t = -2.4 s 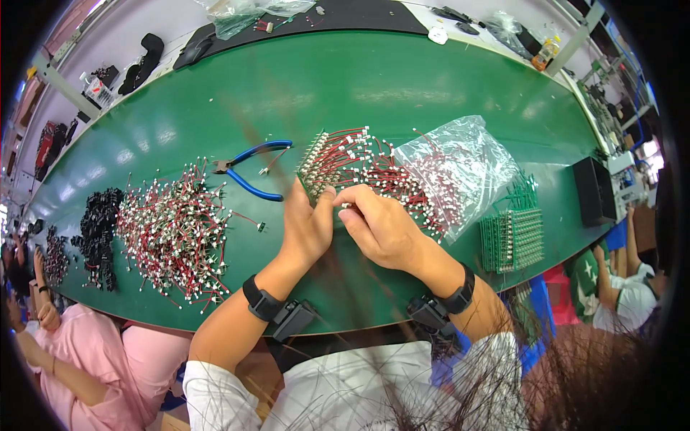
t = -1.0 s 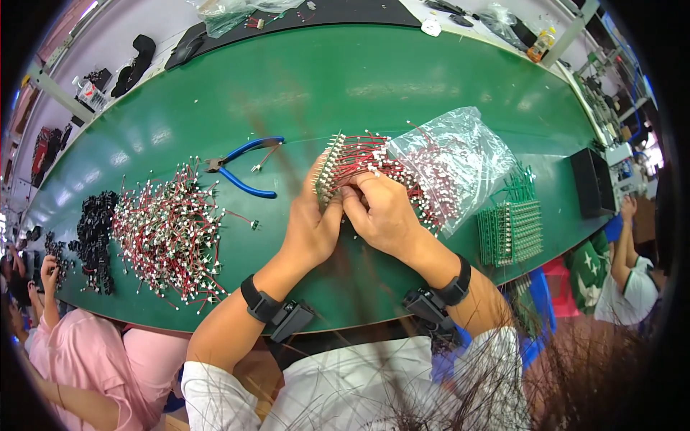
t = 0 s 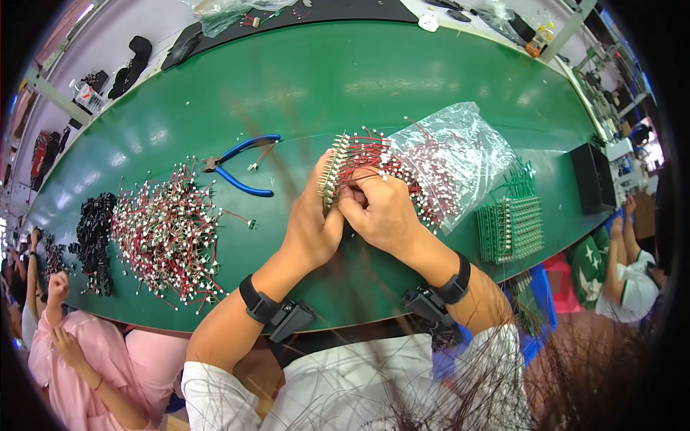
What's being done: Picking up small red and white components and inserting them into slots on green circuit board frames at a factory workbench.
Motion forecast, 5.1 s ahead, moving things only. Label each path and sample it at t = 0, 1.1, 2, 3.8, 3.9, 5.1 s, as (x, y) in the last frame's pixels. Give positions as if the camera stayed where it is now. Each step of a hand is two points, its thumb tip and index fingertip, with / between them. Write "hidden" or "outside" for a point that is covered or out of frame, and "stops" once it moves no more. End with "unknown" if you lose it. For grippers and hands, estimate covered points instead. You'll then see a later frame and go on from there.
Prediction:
green circuit board panel with red wires: (336, 171) (298, 157) (326, 170) (330, 171) (330, 171) (341, 170)
left hand: (337, 199)/(332, 151) (312, 176)/(311, 155) (336, 194)/(327, 151) (338, 197)/(340, 176) (338, 196)/(340, 176) (334, 203)/(330, 154)

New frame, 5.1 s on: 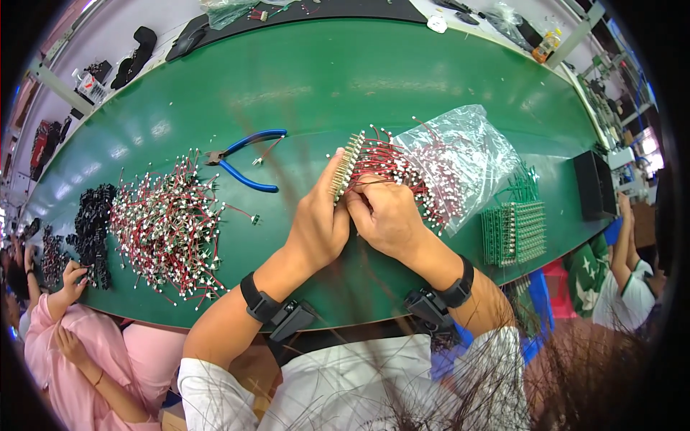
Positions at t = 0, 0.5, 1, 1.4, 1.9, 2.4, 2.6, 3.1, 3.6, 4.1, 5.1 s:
green circuit board panel with red wires: (348, 167) (286, 147) (291, 146) (295, 148) (283, 145) (285, 146) (286, 146) (287, 145) (289, 147) (291, 148) (303, 152)
bunch of red wires with white connectors: hidden (370, 177) (370, 177) (361, 176) (370, 163) (387, 151) (383, 149) (389, 156) (390, 164) (394, 172) (394, 165)
left hand: (340, 201)/(338, 151) (307, 164)/(301, 143) (307, 166)/(301, 143) (309, 167)/(303, 140) (300, 163)/(289, 139) (303, 164)/(292, 138) (303, 165)/(293, 139) (303, 165)/(293, 139) (304, 166)/(295, 139) (306, 168)/(298, 141) (318, 174)/(307, 143)
right hand: (349, 194)/(353, 193) (391, 162)/(387, 151) (396, 201)/(364, 193) (370, 192)/(363, 185) (373, 164)/(372, 159) (391, 148)/(383, 126) (384, 154)/(372, 128) (384, 161)/(373, 143) (388, 146)/(381, 162) (394, 135)/(385, 156) (367, 166)/(361, 162)

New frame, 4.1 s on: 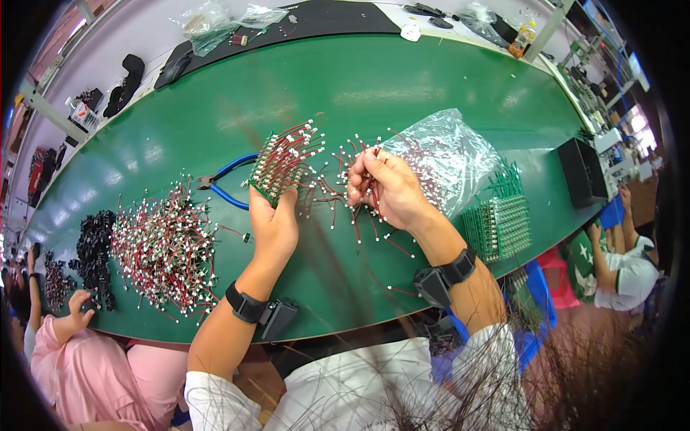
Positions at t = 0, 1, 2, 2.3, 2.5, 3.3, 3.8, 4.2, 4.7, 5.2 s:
green circuit board panel with red wires: (275, 168) (287, 172) (303, 181) (303, 180) (304, 180) (312, 180) (318, 179) (324, 179) (279, 171) (281, 170)
bunch of red wires with white connectors: (370, 183) (367, 177) (346, 199) (339, 207) (346, 201) (344, 213) (343, 217) (344, 216) (345, 209) (338, 211)
left hand: (290, 186)/(281, 161) (301, 191)/(290, 162) (318, 201)/(294, 162) (317, 202)/(294, 163) (317, 201)/(295, 161) (328, 203)/(304, 162) (321, 206)/(312, 172) (319, 212)/(312, 169) (293, 187)/(286, 168) (293, 186)/(285, 171)
right hand: (369, 148)/(362, 169) (345, 180)/(339, 176) (319, 204)/(321, 199) (322, 207)/(318, 202) (320, 207)/(316, 203) (326, 209)/(327, 202) (325, 214)/(330, 206) (327, 209)/(331, 203) (327, 209)/(331, 192) (326, 210)/(321, 203)

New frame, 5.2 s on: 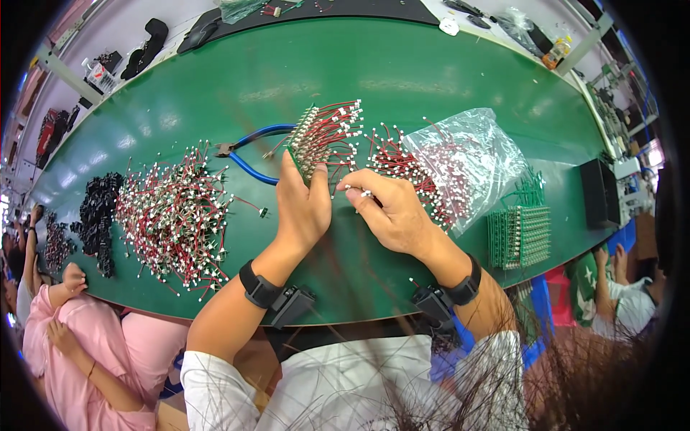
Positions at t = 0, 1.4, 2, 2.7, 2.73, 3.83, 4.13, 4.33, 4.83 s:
green circuit board panel with red wires: (308, 145) (352, 159) (353, 159) (304, 150) (304, 150) (324, 165) (326, 168) (329, 164) (336, 169)
bunch of red wires with white connectors: (369, 195) (367, 205) (370, 204) (376, 185) (377, 183) (386, 167) (384, 169) (381, 166) (383, 177)
left hand: (319, 163)/(312, 147) (349, 187)/(342, 145) (346, 187)/(341, 146) (324, 167)/(315, 140) (323, 165)/(312, 139) (341, 177)/(337, 148) (345, 175)/(339, 146) (347, 178)/(335, 147) (355, 184)/(329, 138)
right hand: (354, 193)/(348, 185) (350, 197)/(356, 194) (352, 194)/(360, 193) (361, 186)/(364, 180) (363, 185)/(367, 178) (378, 169)/(370, 163) (372, 169)/(374, 164) (371, 170)/(373, 161) (370, 176)/(368, 158)

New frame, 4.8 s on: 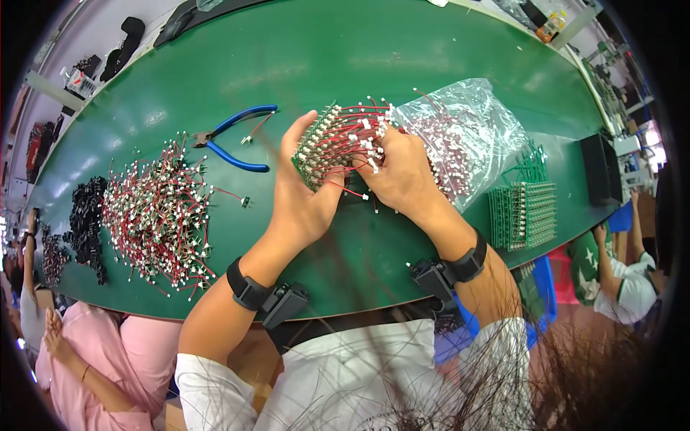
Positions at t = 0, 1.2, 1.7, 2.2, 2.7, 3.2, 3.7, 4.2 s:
green circuit board panel with red wires: (320, 149) (277, 134) (273, 133) (285, 138) (310, 144) (312, 146) (318, 149) (323, 148)
left hand: (343, 165)/(311, 116) (309, 143)/(299, 119) (299, 140)/(288, 120) (312, 147)/(303, 123) (336, 159)/(312, 120) (339, 162)/(311, 119) (338, 165)/(313, 122) (336, 169)/(315, 118)
right hand: (359, 154)/(355, 135) (361, 148)/(365, 135) (366, 150)/(367, 137) (356, 155)/(357, 152) (349, 150)/(356, 145) (352, 156)/(351, 142) (350, 159)/(349, 142) (351, 162)/(354, 147)

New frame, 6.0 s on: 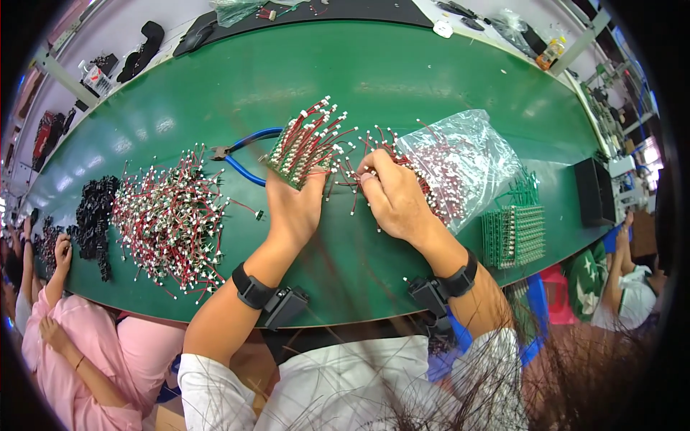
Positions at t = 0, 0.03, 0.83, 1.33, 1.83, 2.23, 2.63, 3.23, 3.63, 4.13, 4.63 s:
green circuit board panel with red wires: (294, 156) (294, 156) (324, 164) (332, 168) (338, 171) (340, 172) (319, 162) (302, 154) (309, 156) (323, 165) (333, 168)
bunch of red wires with white connectors: (369, 175) (368, 174) (371, 176) (376, 177) (382, 181) (385, 181) (372, 174) (356, 183) (353, 188) (370, 176) (378, 180)
left hand: (318, 166)/(312, 145) (319, 166)/(313, 145) (347, 182)/(350, 163) (349, 191)/(354, 169) (349, 195)/(352, 164) (348, 197)/(352, 166) (339, 181)/(341, 161) (322, 169)/(323, 153) (329, 171)/(330, 159) (342, 183)/(343, 157) (346, 190)/(340, 150)
right hand: (366, 175)/(368, 169) (366, 175)/(367, 170) (358, 178)/(364, 169) (358, 179)/(359, 169) (357, 186)/(369, 183) (363, 187)/(373, 183) (362, 174)/(368, 164) (358, 184)/(345, 175) (355, 191)/(345, 179) (355, 179)/(359, 173) (354, 183)/(356, 173)

